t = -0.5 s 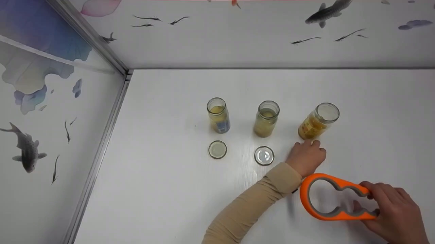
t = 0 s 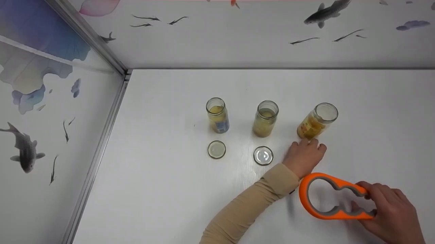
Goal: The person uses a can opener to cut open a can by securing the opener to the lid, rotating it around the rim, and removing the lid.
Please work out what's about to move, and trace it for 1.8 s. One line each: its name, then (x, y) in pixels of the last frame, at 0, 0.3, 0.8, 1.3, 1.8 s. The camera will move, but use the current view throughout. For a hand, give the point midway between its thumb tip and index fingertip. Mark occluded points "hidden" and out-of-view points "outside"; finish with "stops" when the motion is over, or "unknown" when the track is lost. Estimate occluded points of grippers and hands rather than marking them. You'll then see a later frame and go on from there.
orange and gray jar opener: (336, 198) (334, 200) (314, 201) (303, 196) (301, 194)
left hand: (319, 155) (306, 154) (270, 153) (244, 159) (235, 163)
right hand: (355, 197) (351, 199) (337, 203) (323, 200) (319, 198)

